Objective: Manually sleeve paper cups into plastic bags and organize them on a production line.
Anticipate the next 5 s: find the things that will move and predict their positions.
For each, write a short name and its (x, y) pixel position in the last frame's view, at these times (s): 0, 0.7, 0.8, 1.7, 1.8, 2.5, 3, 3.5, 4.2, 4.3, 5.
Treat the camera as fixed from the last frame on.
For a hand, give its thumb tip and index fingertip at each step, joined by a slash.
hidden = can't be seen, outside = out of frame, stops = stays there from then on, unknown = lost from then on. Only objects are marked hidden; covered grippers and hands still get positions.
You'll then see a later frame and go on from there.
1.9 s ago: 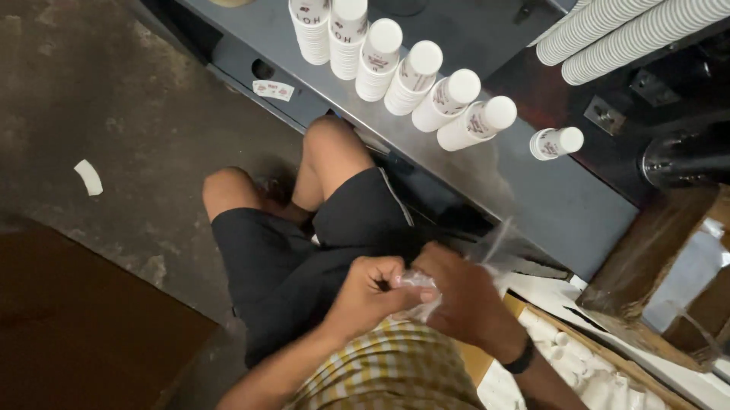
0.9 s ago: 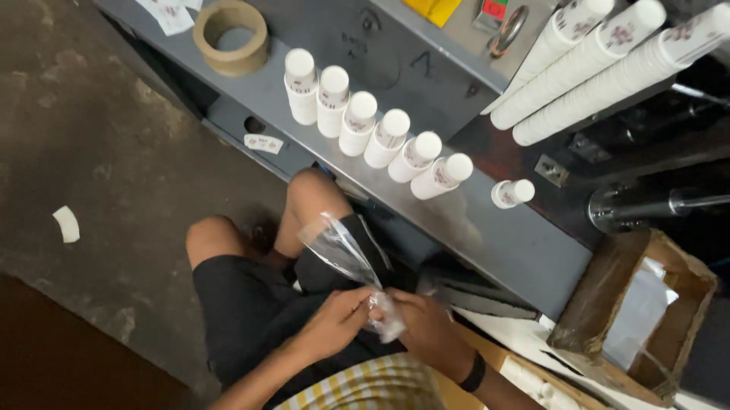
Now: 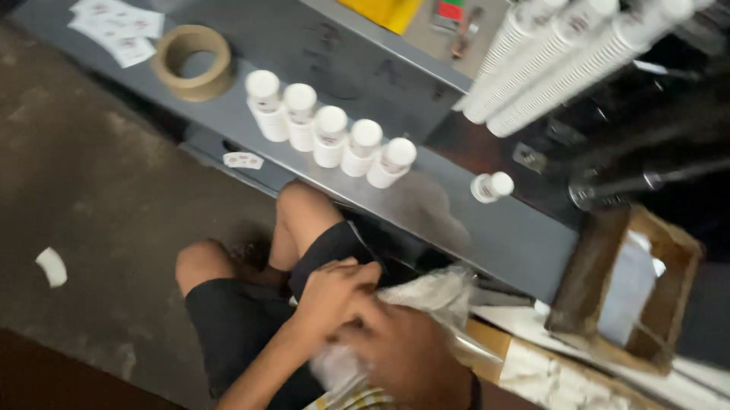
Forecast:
bundle of clear plastic bags: (342, 364) (433, 305) (477, 310) (416, 312) (435, 292) (370, 314) (417, 183) (314, 358) (441, 320) (414, 334) (414, 286)
short stack of paper cups: (428, 294) (359, 328) (291, 295) hidden hidden hidden hidden hidden hidden hidden hidden
short stack of paper cups: (391, 163) (391, 163) (391, 163) (391, 163) (391, 163) (391, 163) (395, 170) (409, 295) (398, 334) hidden hidden
clear plastic bag: (431, 292) (359, 332) (297, 305) hidden hidden hidden hidden hidden hidden hidden hidden
clear plastic bag: hidden hidden hidden (310, 325) (273, 303) (318, 256) (366, 110) (415, 301) (396, 334) hidden hidden
left hand: (370, 294)/(365, 281) (347, 309)/(352, 291) (296, 285)/(310, 281) (254, 311)/(257, 322) (206, 307)/(215, 319) (359, 309)/(358, 314) (377, 206)/(383, 188) (345, 283)/(343, 260) (326, 289)/(340, 286) (350, 300)/(368, 302) (164, 303)/(164, 304)
right hand: (359, 342)/(345, 329) (393, 311)/(400, 285) (436, 326)/(440, 278) (412, 333)/(406, 318) (421, 321)/(409, 307) (370, 317)/(368, 308) (416, 176)/(413, 152) (327, 333)/(321, 315) (414, 334)/(429, 263) (415, 360)/(410, 286) (403, 307)/(399, 285)

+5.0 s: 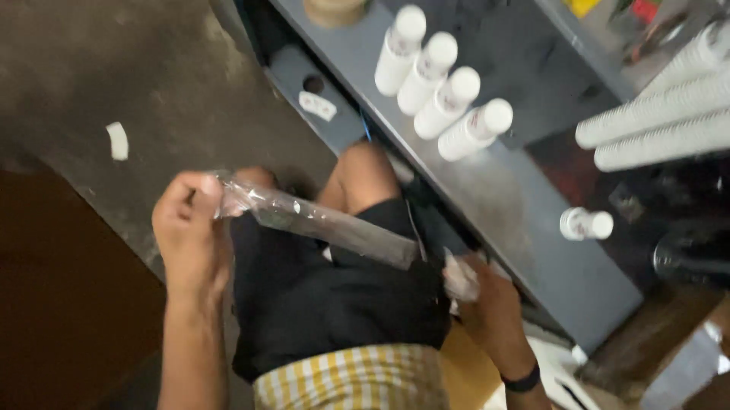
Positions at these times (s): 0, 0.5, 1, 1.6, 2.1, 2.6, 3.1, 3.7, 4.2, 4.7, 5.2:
bundle of clear plastic bags: (461, 279) (460, 279) (524, 193) (347, 306) (442, 270) (478, 254) (467, 280) (464, 323) (436, 296) (431, 309) (431, 232)
short stack of paper cups: (474, 130) (474, 130) (479, 137) (449, 241) (396, 284) (401, 288) (389, 307) hidden hidden hidden hidden
clear plastic bag: (314, 222) (397, 215) (483, 104) (456, 242) (398, 287) (415, 283) (393, 305) hidden hidden hidden hidden
clear plastic bag: hidden hidden hidden hidden hidden hidden hidden hidden (364, 273) (370, 223) (392, 163)
left hand: (255, 202)/(255, 204) (385, 253)/(385, 237) (445, 195)/(472, 177) (396, 244)/(398, 221) (413, 260)/(421, 227) (417, 299)/(416, 242) (411, 276)/(413, 253) (433, 315)/(450, 318) (327, 243)/(320, 253) (381, 261)/(374, 261) (397, 210)/(397, 198)
right hand: (443, 295)/(446, 273) (424, 271)/(423, 268) (496, 177)/(517, 145) (363, 294)/(358, 272) (430, 260)/(434, 220) (439, 256)/(442, 241) (438, 280)/(435, 263) (456, 365)/(454, 277) (418, 299)/(427, 285) (378, 306)/(381, 292) (429, 223)/(426, 214)

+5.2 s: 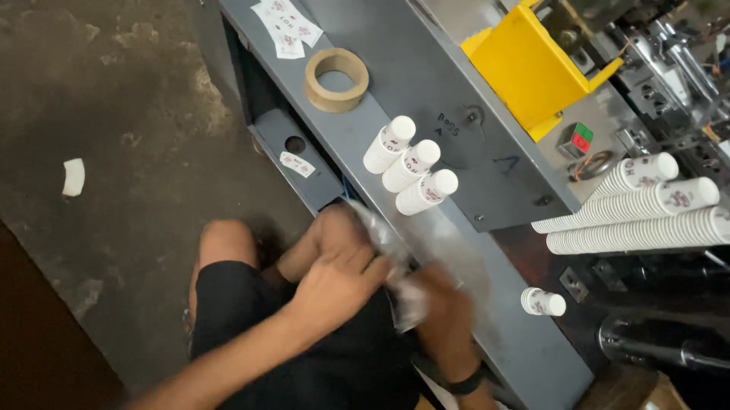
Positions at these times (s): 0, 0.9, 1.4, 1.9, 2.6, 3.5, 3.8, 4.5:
bundle of clear plastic bags: (408, 303) (448, 236) (422, 293) (455, 334) (478, 384) (395, 293) (385, 341) (414, 277)
short stack of paper cups: (425, 192) (427, 200) (396, 257) (384, 321) (382, 364) hidden hidden hidden
clear plastic bag: (376, 233) (432, 156) (406, 239) (389, 316) (386, 364) hidden hidden hidden
clear plastic bag: hidden hidden hidden hidden hidden (267, 298) (363, 277) (396, 226)
left hand: (380, 281)/(380, 269) (404, 224)/(416, 203) (370, 274)/(384, 254) (379, 330)/(398, 305) (353, 312)/(374, 319) (219, 262)/(231, 273) (347, 354)/(346, 353) (377, 265)/(378, 254)
right hand: (407, 293)/(405, 284) (440, 216)/(446, 202) (401, 286)/(409, 272) (412, 301)/(411, 286) (444, 388)/(466, 326) (401, 336)/(394, 314) (390, 364)/(386, 349) (398, 262)/(403, 252)

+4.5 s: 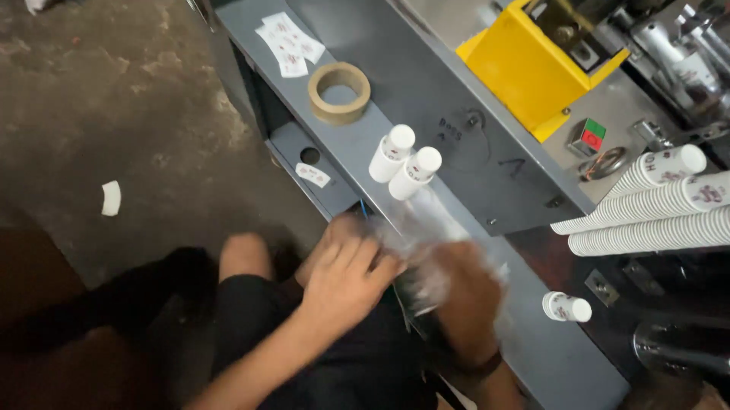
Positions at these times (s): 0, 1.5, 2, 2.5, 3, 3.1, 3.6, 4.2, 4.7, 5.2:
bundle of clear plastic bags: (431, 285) outside outside outside (546, 281) (492, 273) (550, 315) (465, 187) (465, 197) (587, 287)
small stack of a few paper cups: (566, 307) (566, 307) (566, 307) (566, 307) (564, 312) (564, 312) (563, 316) (485, 158) hidden hidden
long stack of paper cups: hidden hidden outside outside (514, 245) (497, 239) (458, 207) (434, 180) (453, 175) (416, 183)
left hand: (393, 274)/(393, 262) (246, 350)/(256, 347) (406, 341)/(403, 336) (474, 358)/(465, 340) (462, 261)/(453, 222) (458, 259)/(455, 219) (423, 230)/(407, 191) (411, 208)/(386, 179) (416, 202)/(387, 170) (456, 249)/(441, 210)
right hand: (414, 269)/(419, 259) outside outside unknown

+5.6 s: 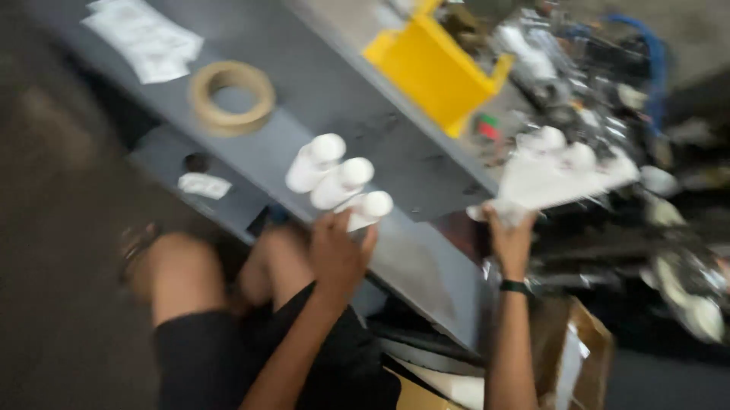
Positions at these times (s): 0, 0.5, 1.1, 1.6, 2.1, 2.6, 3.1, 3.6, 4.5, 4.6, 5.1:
bundle of clear plastic bags: (508, 216) (506, 272) (429, 248) (446, 268) (465, 274) (446, 298) (411, 260) (459, 276) (497, 268) (456, 293) (362, 346)
very long stack of paper cups: (559, 191) (526, 241) (457, 206) (442, 226) (479, 231) (463, 255) (434, 218) (412, 254) hidden hidden hidden
left hand: (371, 226)/(344, 208) (373, 234)/(337, 212) (369, 229)/(344, 208) (397, 257)/(369, 232) (389, 251)/(364, 228) (412, 279)/(397, 257) (387, 242)/(360, 217) (409, 274)/(382, 247) (401, 283)/(379, 256) (416, 310)/(388, 268) (346, 353)/(342, 339)
right hand: (491, 215)/(534, 208) (459, 241)/(496, 220) (406, 231)/(417, 216) (419, 245)/(442, 208) (429, 254)/(440, 226) (420, 276)/(442, 248) (391, 236)/(407, 206) (421, 264)/(446, 233) (460, 262)/(489, 248) (447, 282)/(477, 262) (347, 362)/(357, 308)

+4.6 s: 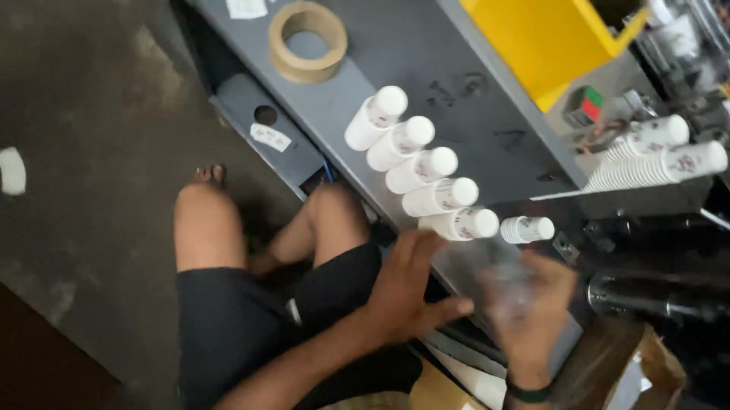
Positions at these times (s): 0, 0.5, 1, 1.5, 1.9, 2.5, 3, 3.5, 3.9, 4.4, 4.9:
bundle of clear plastic bags: (511, 285) (398, 315) (396, 324) (419, 363) (390, 324) (490, 247) (406, 346) (445, 362) (460, 337) (420, 359) (446, 333)
short stack of paper cups: (460, 223) (460, 223) (460, 223) (460, 223) (460, 223) (461, 221) (425, 301) (396, 326) (371, 347) hidden hidden
clear plastic bag: hidden hidden (327, 322) (375, 305) (369, 297) (473, 163) (433, 303) (390, 330) (372, 351) hidden hidden
left hand: (463, 292)/(440, 242) (380, 318)/(378, 303) (293, 292)/(297, 305) (376, 328)/(361, 333) (378, 314)/(375, 309) (429, 249)/(437, 244) (394, 302)/(383, 285) (398, 345)/(412, 320) (353, 332)/(360, 312) (399, 361)/(403, 357) (283, 308)/(281, 308)
right hand: (502, 271)/(543, 256) (380, 327)/(400, 277) (386, 335)/(388, 298) (400, 333)/(397, 327) (397, 321)/(394, 314) (491, 237)/(493, 222) (409, 314)/(415, 296) (395, 334)/(399, 315) (432, 349)/(432, 322) (423, 396)/(419, 322) (414, 335)/(428, 326)

